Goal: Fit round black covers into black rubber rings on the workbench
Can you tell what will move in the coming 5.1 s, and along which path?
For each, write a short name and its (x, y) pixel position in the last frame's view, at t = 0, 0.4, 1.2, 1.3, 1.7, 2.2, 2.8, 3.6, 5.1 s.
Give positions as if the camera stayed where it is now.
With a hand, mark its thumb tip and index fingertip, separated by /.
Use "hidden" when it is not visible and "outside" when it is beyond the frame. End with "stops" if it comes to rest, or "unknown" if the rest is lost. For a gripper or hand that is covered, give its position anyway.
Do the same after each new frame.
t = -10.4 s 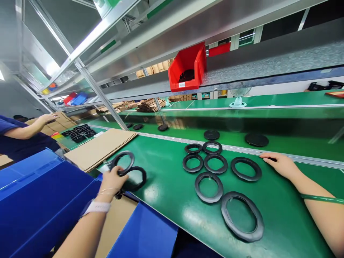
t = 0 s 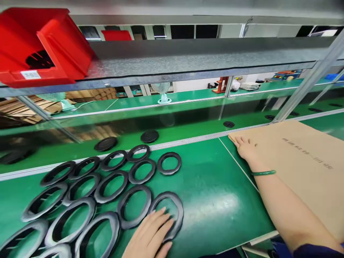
black rubber ring: hidden (180, 203) (178, 183) (179, 183) (181, 184) (176, 188) (169, 180) stops
round black cover: (229, 124) (229, 124) (227, 124) (222, 124) (204, 125) (203, 129) (171, 148) (164, 172) (165, 174)
right hand: (236, 141)/(236, 138) (226, 143)/(228, 136) (215, 125)/(217, 124) unknown

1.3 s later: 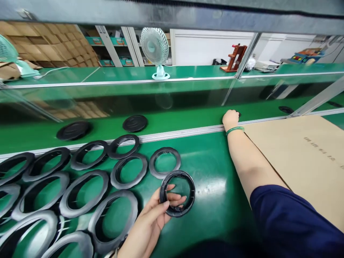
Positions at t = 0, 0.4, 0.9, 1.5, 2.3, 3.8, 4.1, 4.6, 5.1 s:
black rubber ring: (177, 193) (182, 198) (172, 201) (165, 189) (158, 187) (158, 190) (158, 194) (157, 199) (158, 183)
round black cover: (232, 114) (211, 113) (209, 118) (170, 155) (157, 189) (159, 190) (159, 193) (158, 197) (159, 181)
left hand: (166, 198)/(172, 186) (177, 210)/(177, 197) (172, 219)/(169, 213) (170, 204)/(159, 195) (168, 201)/(155, 184) (171, 203)/(153, 180) (163, 195)/(158, 183) (161, 196)/(158, 184) (161, 196)/(156, 183)

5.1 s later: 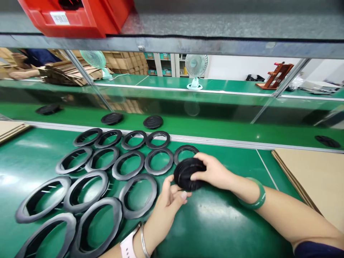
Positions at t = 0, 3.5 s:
black rubber ring: (190, 174) (205, 125)
round black cover: (190, 173) (205, 124)
black rubber ring: (187, 156) (200, 194)
left hand: (184, 189)/(179, 178) (185, 191)/(190, 186)

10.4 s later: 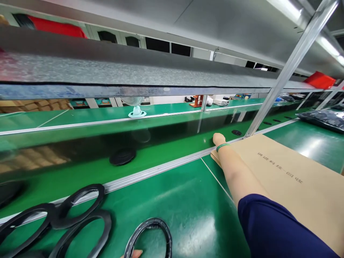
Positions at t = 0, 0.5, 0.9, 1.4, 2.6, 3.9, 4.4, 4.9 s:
black rubber ring: hidden (140, 257) (135, 252) (134, 251) (134, 251) (136, 255) outside outside
round black cover: (200, 151) (170, 166) (154, 201) (133, 240) (132, 254) outside outside outside
right hand: (211, 138)/(214, 138) (174, 164)/(170, 164) (162, 194)/(159, 190) (140, 232)/(142, 233) outside/(139, 257) (140, 230)/(142, 228) (139, 236)/(148, 228) outside/(139, 242)

